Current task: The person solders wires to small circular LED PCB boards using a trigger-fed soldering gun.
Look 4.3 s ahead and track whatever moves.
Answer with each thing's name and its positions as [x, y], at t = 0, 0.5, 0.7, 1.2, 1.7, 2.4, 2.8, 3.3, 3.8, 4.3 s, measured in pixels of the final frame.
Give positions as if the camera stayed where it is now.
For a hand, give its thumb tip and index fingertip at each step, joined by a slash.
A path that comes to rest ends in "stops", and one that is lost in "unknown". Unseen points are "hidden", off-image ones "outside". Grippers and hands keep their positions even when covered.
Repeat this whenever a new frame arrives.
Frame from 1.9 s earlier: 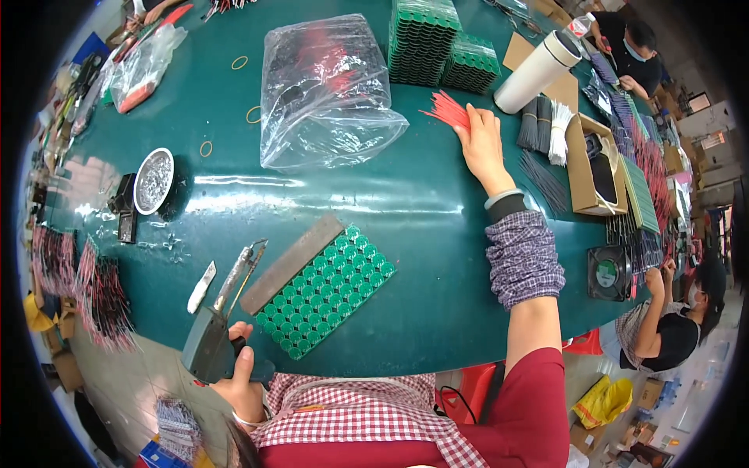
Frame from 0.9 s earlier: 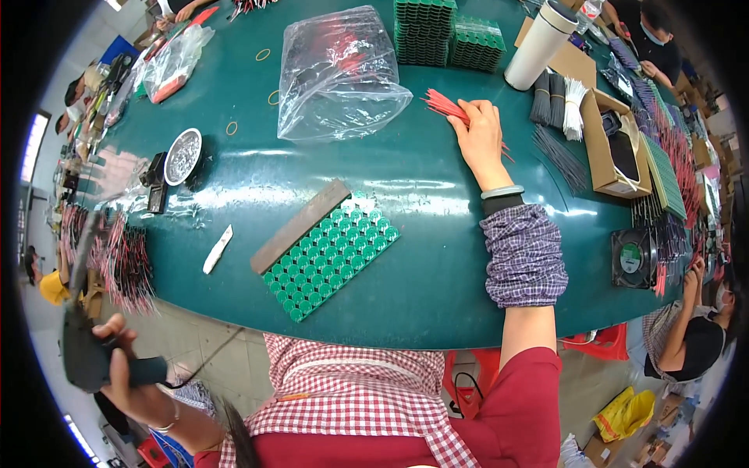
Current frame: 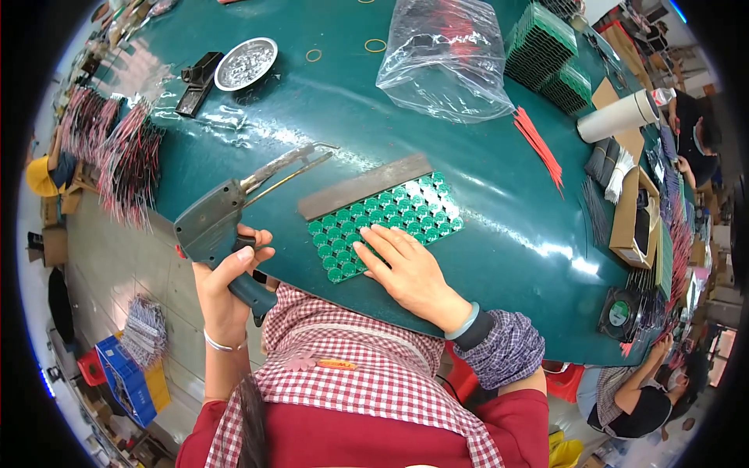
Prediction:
dark green soldering gun: [225, 211] [198, 186] [162, 180] [183, 173] [235, 152] [236, 158] [245, 155] [233, 152] [165, 153] [161, 152]
green panel of round PCBs: [344, 241] [339, 244] [334, 198] [339, 160] stops
bundle of white wires: [618, 174] [618, 174] [618, 174] [618, 174] [618, 174] [618, 174] [618, 174] [618, 163] [635, 185] [593, 188]
tan rubber band: hidden hidden hidden hidden hidden hidden hidden hidden [637, 190] [597, 164]
left hand: [245, 252]/[243, 226] [221, 230]/[219, 204] [188, 219]/[188, 197] [199, 209]/[201, 189] [244, 198]/[244, 175] [246, 209]/[249, 185] [250, 200]/[253, 177] [248, 197]/[247, 175] [182, 162]/[187, 155] [172, 159]/[176, 156]
right hand: [371, 276]/[359, 244] [371, 261]/[362, 241] [374, 213]/[369, 189] [420, 185]/[417, 164] [469, 220]/[499, 182] [361, 274]/[392, 203] [580, 218]/[601, 202] [605, 171]/[611, 179] [634, 193]/[631, 182] [579, 203]/[571, 186]

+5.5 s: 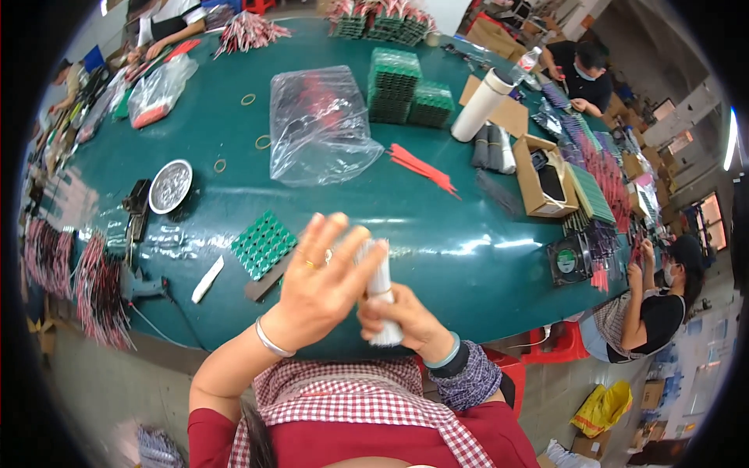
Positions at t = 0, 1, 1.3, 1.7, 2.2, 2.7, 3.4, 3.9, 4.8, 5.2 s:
dark green soldering gun: [131, 277] [131, 277] [131, 277] [131, 277] [131, 277] [136, 278] [129, 278] [127, 289] [281, 329] [295, 330]
bundle of white wires: [379, 292] [375, 304] [459, 247] [472, 238] [465, 236] [466, 238] [461, 242] stops
tan rubber band: [379, 292] [368, 286] [218, 212] [189, 253] [177, 245] [194, 203] stops
left hand: [357, 281]/[370, 245] [342, 275]/[340, 278] [206, 213]/[206, 220] [172, 262]/[172, 265] [169, 254]/[167, 255] [147, 279]/[132, 287] [140, 279]/[146, 302] [123, 300]/[129, 287] [292, 361]/[282, 341] [303, 354]/[294, 341]
right hand: [371, 299]/[355, 296] [361, 317]/[347, 298] [462, 263]/[470, 248] [475, 257]/[486, 232] [480, 243]/[486, 222] [482, 239]/[481, 234] [480, 225]/[476, 219] [416, 271]/[412, 265] [366, 295]/[361, 284] [366, 297]/[361, 284]

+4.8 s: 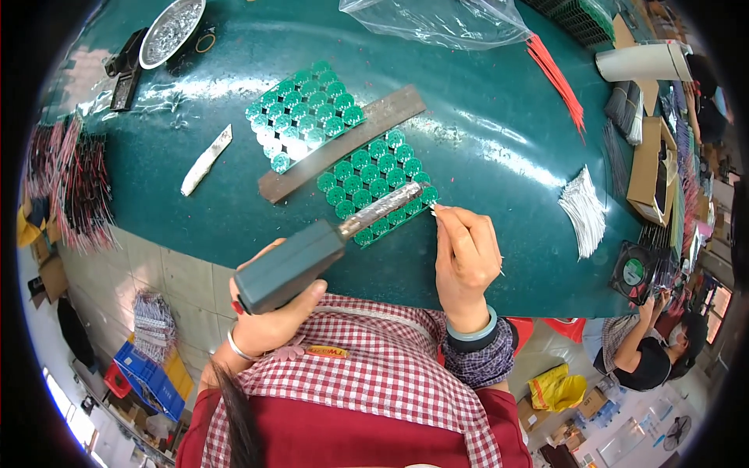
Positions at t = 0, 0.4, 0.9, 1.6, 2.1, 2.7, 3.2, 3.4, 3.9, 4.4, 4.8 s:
dark green soldering gun: [311, 253] [334, 263] [340, 267] [327, 269] [318, 273] [324, 279] [311, 285] [311, 285] [305, 288] [312, 293] [296, 296]
small bunch of white wires: [435, 211] [432, 212] [432, 211] [432, 210] [423, 219] [420, 219] [421, 217] [422, 216] [410, 226] stops
left hand: [316, 290]/[307, 259] [334, 287]/[326, 270] [334, 290]/[326, 276] [327, 292]/[320, 272] [321, 296]/[311, 278] [319, 300]/[313, 284] [317, 301]/[309, 280] [317, 302]/[308, 284] [310, 305]/[301, 289] [311, 308]/[303, 289] [304, 309]/[297, 293]
right hand: [441, 218]/[444, 206] [439, 220]/[443, 207] [439, 221]/[444, 208] [440, 219]/[443, 207] [432, 227]/[434, 216] [428, 228]/[428, 216] [428, 227]/[427, 214] [427, 227]/[429, 214] [415, 234]/[415, 224] stops

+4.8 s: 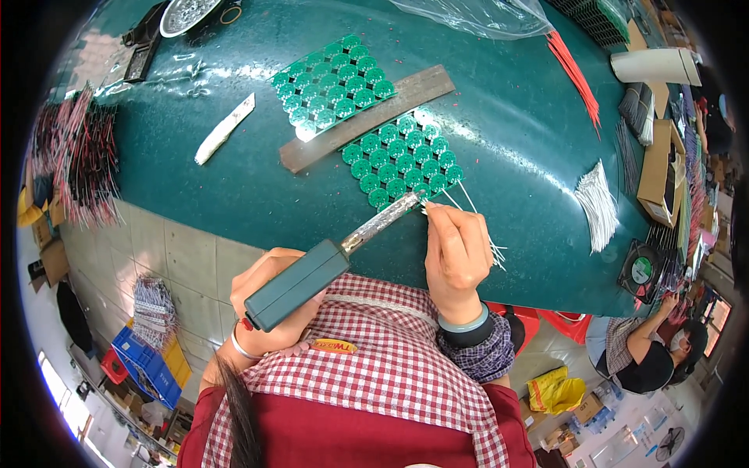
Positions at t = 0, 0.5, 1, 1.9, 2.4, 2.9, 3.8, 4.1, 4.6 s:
dark green soldering gun: [314, 271] [306, 274] [314, 276] [298, 283] [303, 285] [296, 288] [282, 252] [283, 244] [281, 234]
small bunch of white wires: [425, 208] [417, 217] [414, 217] [412, 223] [406, 221] [415, 225] [430, 231] stops
small bunch of gray wires: [628, 158] [628, 158] [628, 158] [628, 158] [628, 158] [628, 158] [628, 158] [628, 158] [624, 137]
left hand: [318, 288]/[312, 271] [311, 290]/[305, 274] [313, 295]/[307, 272] [305, 300]/[299, 278] [306, 302]/[300, 282] [305, 302]/[300, 287] [291, 278]/[279, 251] [293, 271]/[281, 241] [294, 263]/[280, 234]
right hand: [435, 216]/[433, 205] [422, 225]/[423, 213] [419, 223]/[420, 212] [416, 231]/[415, 221] [409, 232]/[407, 219] unknown

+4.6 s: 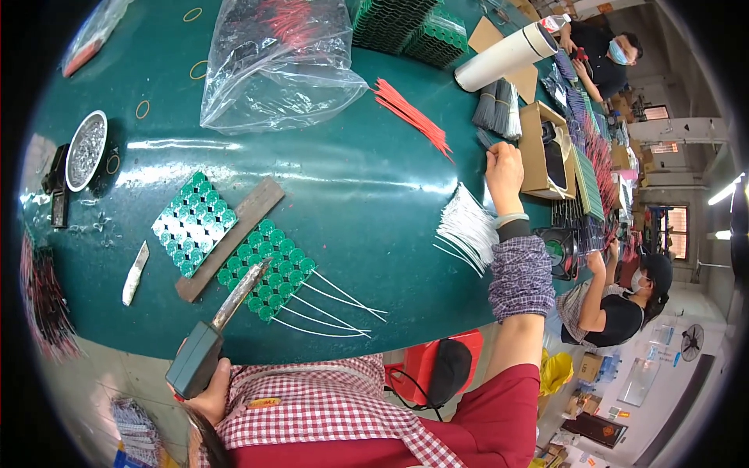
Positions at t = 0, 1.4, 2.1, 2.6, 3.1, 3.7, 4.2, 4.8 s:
dark green soldering gun: [205, 344] [229, 346] [253, 340] [247, 345] [243, 347] [239, 350] [244, 354] [236, 358]
small bunch of gray wires: [488, 144] [305, 278] [309, 279] [309, 277] [308, 277] [299, 290] stops
left hand: [222, 364]/[204, 343] [244, 368]/[232, 347] [258, 362]/[248, 351] [253, 363]/[242, 355] [251, 366]/[240, 348] [248, 369]/[235, 351] [251, 369]/[239, 360] [247, 372]/[236, 362]
right hand: [490, 153]/[492, 151] [335, 278]/[325, 271] [335, 285]/[326, 274] [335, 285]/[326, 274] [335, 284]/[326, 275] [328, 296]/[319, 286] stops

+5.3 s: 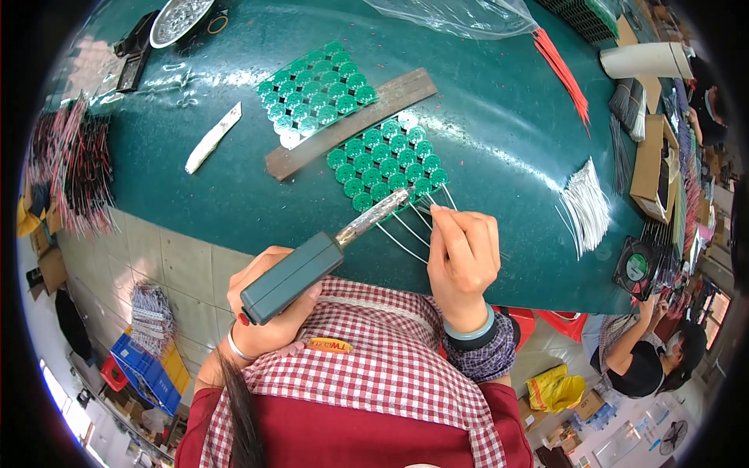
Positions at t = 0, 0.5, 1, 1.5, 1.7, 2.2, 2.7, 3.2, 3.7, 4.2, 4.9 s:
dark green soldering gun: [309, 264] [307, 271] [312, 271] [300, 274] [298, 275] [297, 280] [296, 283] [289, 285] [283, 288] [288, 291] [281, 294]
small bunch of gray wires: [427, 206] [411, 210] [410, 210] [411, 211] [411, 212] [398, 219] [398, 219] [398, 218] [385, 225] stops
left hand: [315, 286]/[310, 264] [310, 292]/[302, 276] [311, 291]/[302, 279] [308, 295]/[300, 276] [306, 296]/[298, 276] [303, 300]/[295, 284] [301, 301]/[293, 288] [299, 305]/[289, 282] [293, 308]/[285, 286] [295, 310]/[285, 293] [293, 310]/[285, 295]
right hand: [437, 220]/[437, 206] [423, 229]/[419, 211] [422, 227]/[418, 211] unknown

